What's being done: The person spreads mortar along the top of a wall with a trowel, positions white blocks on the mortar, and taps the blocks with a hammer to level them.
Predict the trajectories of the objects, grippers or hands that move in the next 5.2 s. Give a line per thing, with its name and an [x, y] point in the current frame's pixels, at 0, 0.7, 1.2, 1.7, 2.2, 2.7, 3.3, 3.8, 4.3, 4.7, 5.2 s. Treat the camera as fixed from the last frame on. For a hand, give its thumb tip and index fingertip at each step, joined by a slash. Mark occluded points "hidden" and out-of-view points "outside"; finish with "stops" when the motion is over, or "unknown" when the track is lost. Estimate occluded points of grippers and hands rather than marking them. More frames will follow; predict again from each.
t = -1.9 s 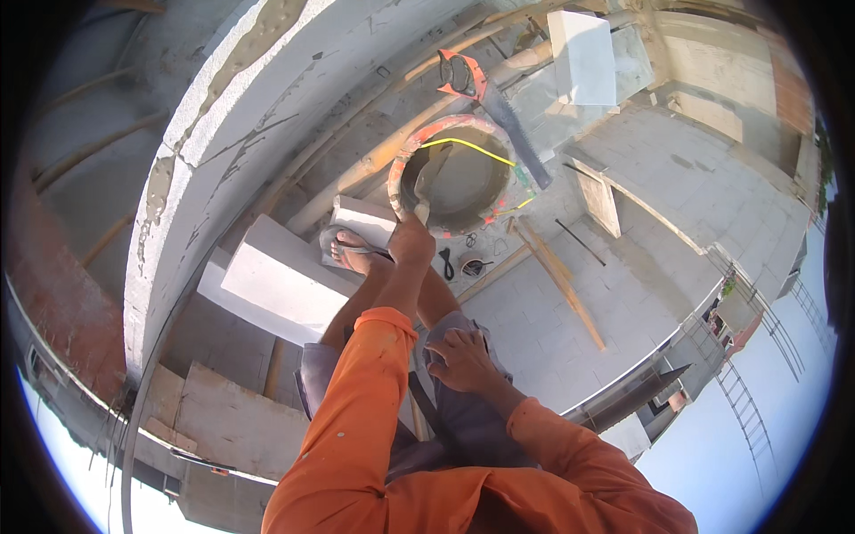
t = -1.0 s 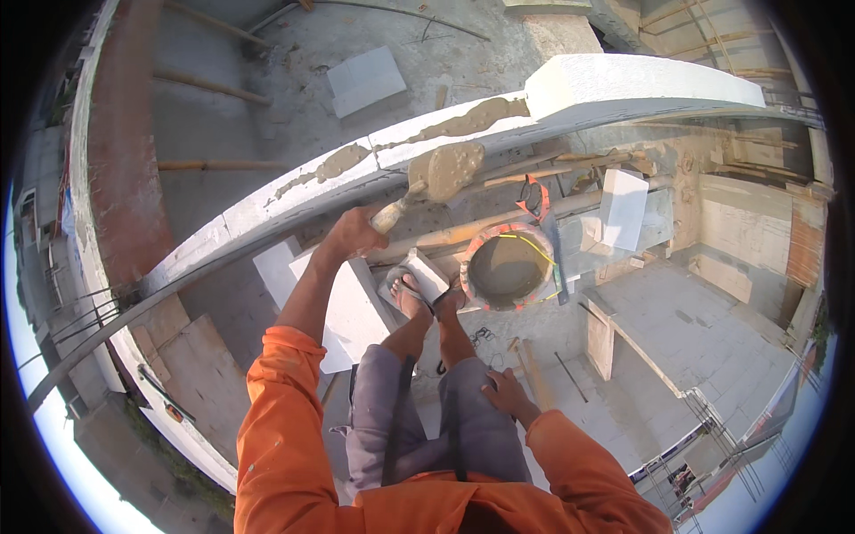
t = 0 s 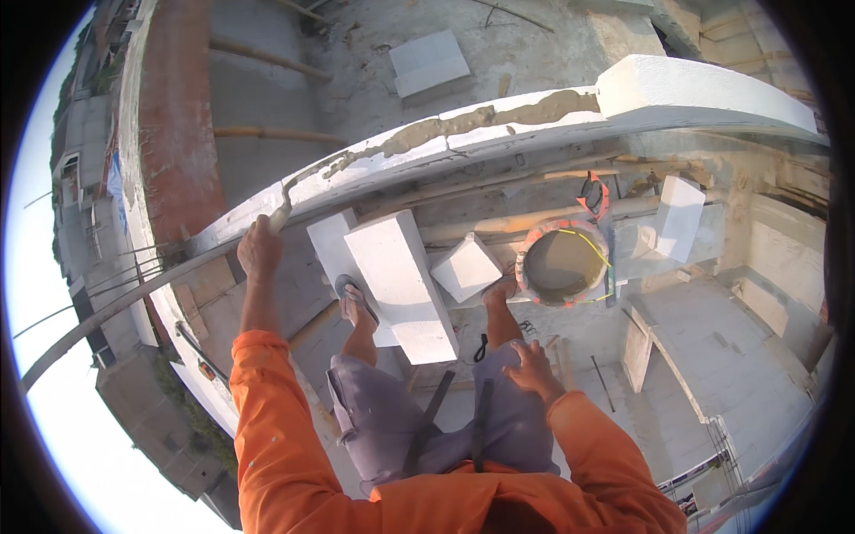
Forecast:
mortar trowel: [290, 191] [308, 228] [539, 265] [547, 288] [317, 190] [288, 197] [298, 197] [515, 263] [553, 285] [560, 272] [602, 126]
left hand: [268, 234]/[267, 227] [314, 252]/[309, 242] [520, 295]/[515, 285] [497, 312]/[503, 297] [285, 236]/[286, 223] [273, 223]/[272, 214] [299, 221]/[293, 217] [475, 291]/[471, 278] [524, 314]/[521, 306] [527, 327]/[528, 318] [646, 204]/[623, 189]
right hand: [505, 372]/[514, 344] [480, 369]/[491, 347] [484, 372]/[495, 352] [485, 372]/[495, 353] [477, 364]/[490, 345] [474, 365]/[484, 347] [477, 365]/[488, 349] [484, 367]/[494, 350] [496, 368]/[505, 349] [509, 365]/[521, 350] [543, 375]/[555, 362]

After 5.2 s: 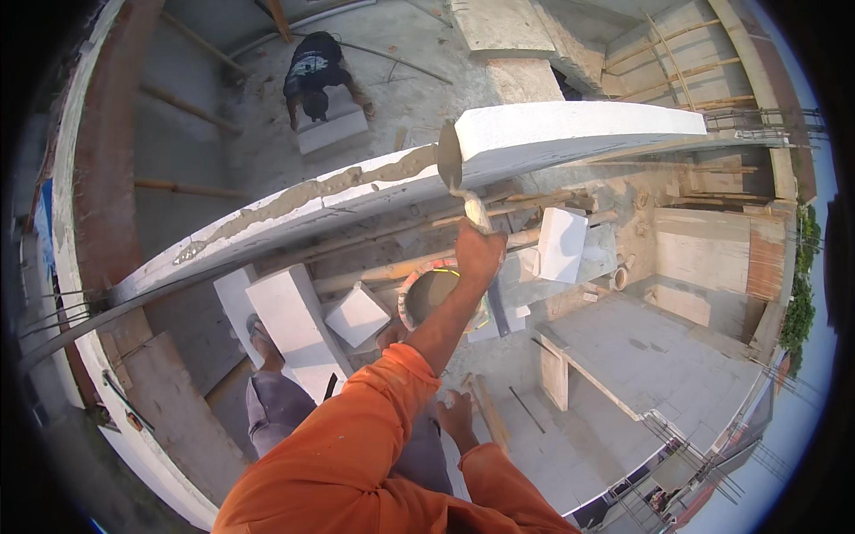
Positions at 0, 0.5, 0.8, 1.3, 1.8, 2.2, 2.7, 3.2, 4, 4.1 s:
mortar trowel: [454, 174] [479, 229] [423, 318] [440, 313] [431, 235] [460, 173] [459, 232] [416, 319] [410, 333] [410, 333]
left hand: [498, 236]/[478, 225] [506, 301]/[480, 269] [400, 363]/[397, 345] [418, 346]/[420, 342] [423, 306]/[427, 293] [525, 226]/[502, 222] [493, 297]/[467, 269] [409, 359]/[409, 339] [283, 352]/[284, 355] [275, 348]/[277, 353]
right hand: [437, 402]/[448, 390] [401, 387]/[411, 373] [386, 393]/[398, 377] [386, 394]/[398, 380] [402, 401]/[409, 386] [424, 397]/[432, 384] [402, 397]/[409, 382] [391, 403]/[401, 387] [345, 368]/[353, 358] [338, 361]/[348, 353]

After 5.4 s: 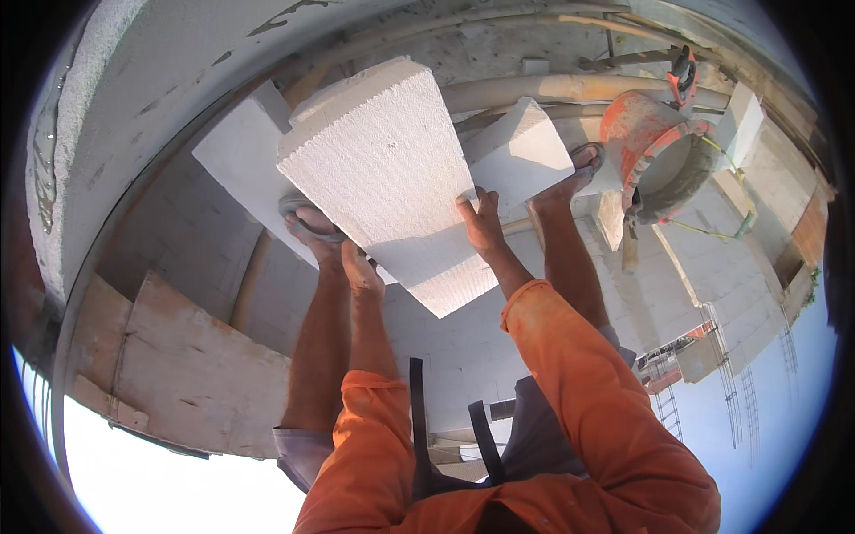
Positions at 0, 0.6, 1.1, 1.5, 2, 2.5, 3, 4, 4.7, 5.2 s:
long white block: [394, 183] [638, 267] [722, 331] [681, 318] hidden hidden hidden hidden hidden hidden
claw hammer: [146, 441] [146, 441] [146, 441] [146, 441] [146, 441] [146, 441] [146, 441] [146, 441] [146, 441] [152, 412]
left hand: [342, 240]/[357, 226] [589, 393]/[588, 354] [665, 409]/[741, 379] [639, 477]/[777, 423] unknown
right hand: [450, 198]/[463, 183] [602, 255]/[564, 248] [706, 299]/[692, 288] [642, 271]/[617, 252] [574, 355]/[570, 350] [553, 364]/[550, 359] [560, 362]/[551, 358] unknown

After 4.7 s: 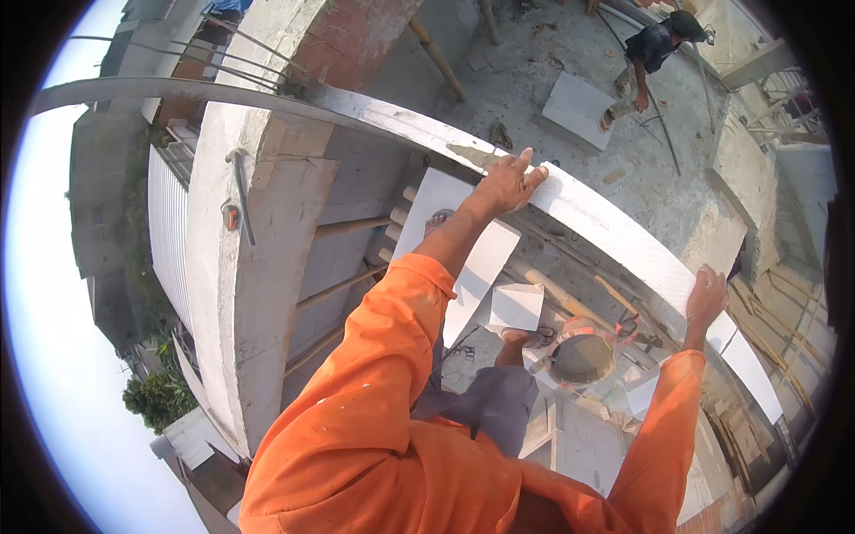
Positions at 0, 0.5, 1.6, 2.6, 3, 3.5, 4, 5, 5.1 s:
long white block: [608, 234] [629, 233] [611, 222] [654, 253] [659, 266] [660, 265] [659, 270] [665, 283] [667, 277]
claw hammer: [242, 194] [253, 191] [538, 248] [503, 202] [498, 213] [497, 212] [459, 224] [648, 279] [644, 272]
left hand: [537, 170]/[519, 153] [254, 233]/[243, 235] [568, 256]/[567, 257] [495, 237]/[490, 233] [488, 235]/[484, 235] [490, 225]/[485, 232] [453, 247]/[445, 245] [637, 291]/[607, 294] [632, 292]/[604, 290]
right hand: [704, 274]/[708, 268] [688, 241]/[698, 230] [635, 212]/[636, 209] [614, 214]/[622, 215] [607, 214]/[616, 218] [610, 214]/[619, 217] [608, 205]/[617, 208] [704, 267]/[700, 266] [704, 262]/[699, 261]

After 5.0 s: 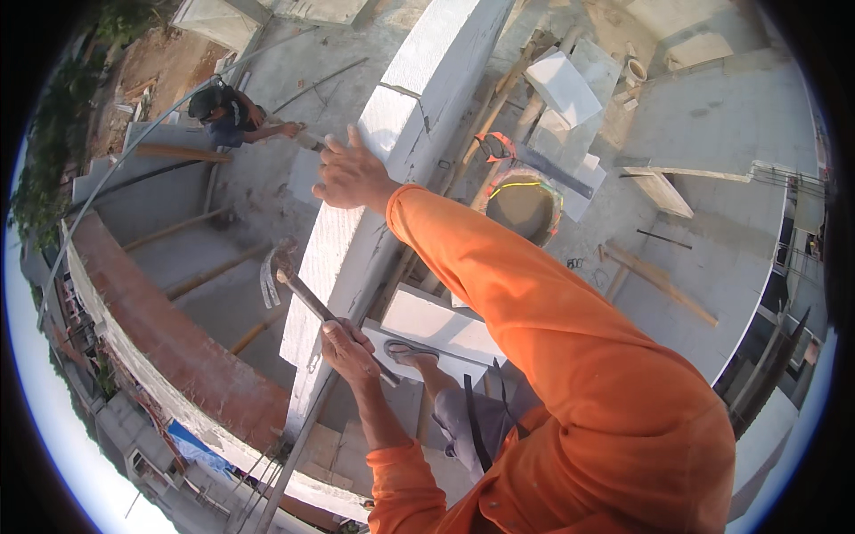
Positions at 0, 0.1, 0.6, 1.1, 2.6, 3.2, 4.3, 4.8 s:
claw hammer: [315, 304] [309, 313] [326, 296] [329, 291] [367, 139] [313, 346] [325, 385] [325, 429]
left hand: [323, 323]/[350, 325] [328, 323]/[350, 323] [344, 318]/[360, 329] [349, 315]/[366, 324] [353, 176]/[358, 206] [338, 359]/[356, 362] [335, 377]/[354, 373] [351, 423]/[362, 421]
right hand: [316, 187]/[330, 173] [310, 190]/[324, 176] [315, 185]/[323, 169] [323, 172]/[328, 161] [314, 196]/[323, 189] [322, 178]/[326, 160] [305, 243]/[296, 228] [303, 244]/[296, 229]

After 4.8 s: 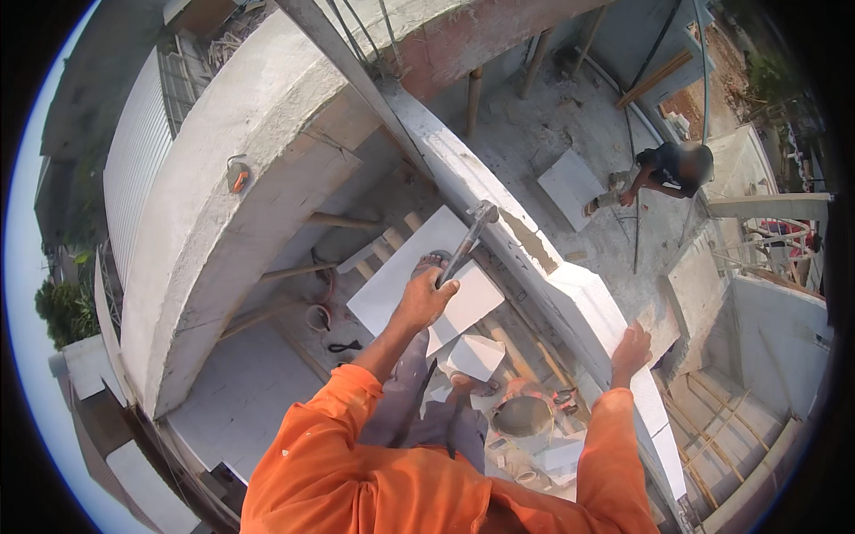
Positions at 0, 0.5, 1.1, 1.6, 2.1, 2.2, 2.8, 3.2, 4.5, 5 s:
claw hammer: [462, 250] [275, 138] [265, 133] stops
left hand: [451, 283]/[439, 285] [277, 176]/[267, 180] [269, 221]/[262, 209] [312, 390]/[303, 383] [356, 369]/[347, 361] [363, 365]/[354, 358] [379, 358]/[370, 351] [378, 358]/[369, 352] [363, 359]/[355, 355] [362, 364]/[355, 362]
right hand: [628, 329]/[634, 321] [630, 336]/[632, 330] [621, 332]/[627, 326] outside/[650, 471] unknown

